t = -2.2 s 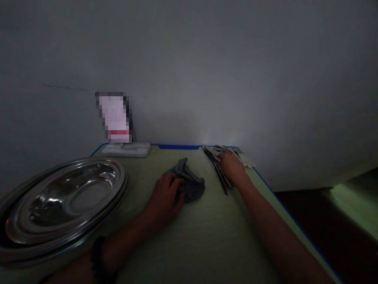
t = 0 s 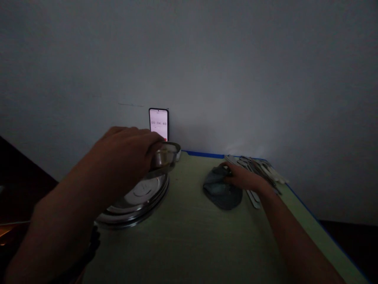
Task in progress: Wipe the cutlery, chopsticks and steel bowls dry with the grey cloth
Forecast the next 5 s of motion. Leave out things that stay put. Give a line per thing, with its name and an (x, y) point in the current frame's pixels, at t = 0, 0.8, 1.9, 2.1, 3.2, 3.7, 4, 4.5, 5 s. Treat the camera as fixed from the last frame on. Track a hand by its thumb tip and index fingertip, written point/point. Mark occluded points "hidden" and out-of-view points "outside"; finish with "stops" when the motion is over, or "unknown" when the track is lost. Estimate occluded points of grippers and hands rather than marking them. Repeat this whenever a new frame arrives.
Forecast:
grey cloth: (221, 188) (241, 183) (239, 164) (235, 162) (225, 146) (219, 163) (218, 155) (217, 157) (217, 160)
small steel bowl: (161, 159) (219, 196) (205, 205) (201, 202) (207, 195) stops
left hand: (158, 147)/(158, 149) (193, 191)/(208, 202) (202, 177)/(201, 181) (203, 175)/(201, 181) (199, 130)/(212, 137) (220, 141)/(218, 142) (218, 140)/(215, 138) (210, 142)/(203, 133) (209, 145)/(207, 143)
right hand: (226, 179)/(219, 167) (241, 179)/(232, 173) (241, 150)/(233, 153) (239, 149)/(234, 159) (247, 148)/(233, 141) (238, 145)/(222, 145) (240, 144)/(225, 140) (236, 151)/(230, 135) (234, 149)/(229, 147)

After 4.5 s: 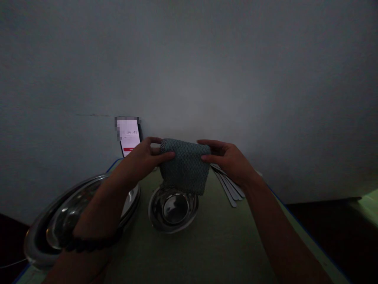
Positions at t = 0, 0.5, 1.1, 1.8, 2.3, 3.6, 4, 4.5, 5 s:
grey cloth: (185, 165) (187, 168) (185, 194) (189, 184) (194, 159) (196, 152) (194, 160) (205, 151) (199, 156)
small steel bowl: (174, 208) (174, 208) (174, 208) (181, 207) (187, 151) (176, 169) (181, 150) (183, 155) (184, 155)
left hand: (175, 151)/(171, 142) (176, 154)/(176, 151) (168, 184)/(169, 180) (179, 179)/(175, 181) (176, 144)/(175, 134) (182, 152)/(189, 145) (173, 141)/(171, 129) (181, 143)/(186, 131) (181, 146)/(182, 130)
right hand: (202, 158)/(197, 141) (202, 154)/(199, 153) (194, 179)/(192, 175) (191, 184)/(191, 177) (192, 157)/(189, 157) (193, 156)/(191, 154) (193, 152)/(186, 152) (197, 150)/(199, 155) (193, 154)/(191, 153)

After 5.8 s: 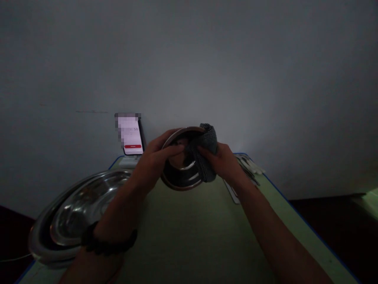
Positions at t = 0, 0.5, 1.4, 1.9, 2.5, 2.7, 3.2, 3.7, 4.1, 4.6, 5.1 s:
grey cloth: (206, 150) (198, 154) (204, 146) (194, 154) (204, 145) (202, 147) (197, 152) (197, 144) (191, 152) (201, 144) (198, 146)
small steel bowl: (184, 159) (185, 143) (185, 148) (179, 147) (190, 147) (185, 162) (185, 146) (180, 157) (183, 149) (186, 146) (185, 149)
left hand: (185, 144)/(190, 132) (179, 140)/(172, 125) (181, 139)/(183, 123) (174, 136)/(181, 124) (184, 137)/(190, 128) (184, 139)/(194, 134) (175, 136)/(175, 125) (174, 139)/(182, 131) (178, 149)/(173, 126) (169, 129)/(185, 138) (170, 128)/(183, 133)
right hand: (198, 148)/(201, 154) (195, 148)/(189, 150) (204, 143)/(206, 136) (193, 150)/(193, 142) (202, 146)/(206, 141) (202, 146)/(203, 144) (198, 149)/(197, 150) (199, 145)/(199, 144) (194, 149)/(189, 152) (204, 144)/(204, 146) (199, 146)/(198, 152)

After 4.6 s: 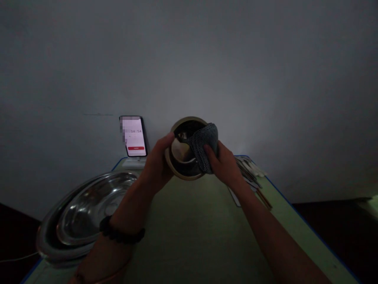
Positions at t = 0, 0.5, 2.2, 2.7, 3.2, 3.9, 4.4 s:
grey cloth: (204, 146) (201, 148) (198, 161) (191, 166) (212, 148) (191, 160) (200, 155)
small steel bowl: (190, 148) (188, 151) (201, 162) (194, 155) (192, 154) (190, 152) (187, 152)
left hand: (173, 131)/(188, 140) (175, 130)/(187, 135) (189, 141)/(206, 149) (185, 136)/(192, 135) unknown
right hand: (207, 146)/(206, 148) (202, 148)/(201, 154) (196, 152)/(194, 146) (188, 169)/(179, 164) (209, 153)/(202, 145) (196, 169)/(193, 162) (203, 151)/(211, 140)

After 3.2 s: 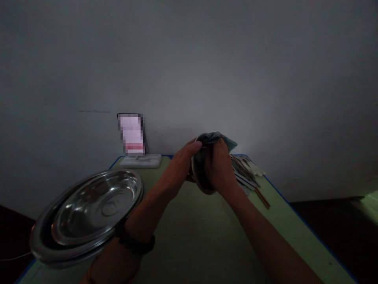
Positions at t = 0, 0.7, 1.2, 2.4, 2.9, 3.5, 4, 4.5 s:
grey cloth: (211, 148) (190, 159) (199, 154) (197, 144) (200, 146) (205, 148) (203, 157) hidden
small steel bowl: (192, 153) (189, 152) (186, 151) (189, 159) (191, 156) (195, 165) (189, 169) (191, 146)
right hand: (208, 152)/(202, 145) (195, 169)/(192, 161) (202, 150)/(210, 139) (200, 156)/(190, 147) (202, 150)/(210, 132) (204, 146)/(208, 138) (202, 153)/(204, 150) unknown

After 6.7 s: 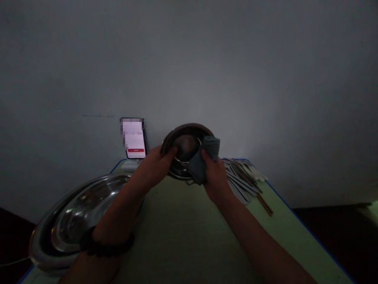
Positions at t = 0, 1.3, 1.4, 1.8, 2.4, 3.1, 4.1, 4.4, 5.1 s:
small steel bowl: (188, 151) (187, 172) (186, 176) (184, 177) (189, 150) (192, 154) (191, 166) (192, 150) (193, 149)
left hand: (180, 146)/(181, 154) (182, 164)/(182, 162) (177, 167)/(179, 170) (180, 166)/(177, 174) (185, 149)/(183, 154) (188, 152)/(185, 151) (188, 166)/(191, 161) (187, 153)/(184, 141) (182, 143)/(182, 138)
right hand: (204, 149)/(199, 150) (202, 159)/(195, 151) (198, 161)/(192, 154) (193, 161)/(196, 156) (200, 154)/(198, 150) (202, 155)/(200, 151) (203, 154)/(206, 154) (202, 154)/(197, 153) (201, 156)/(197, 152)

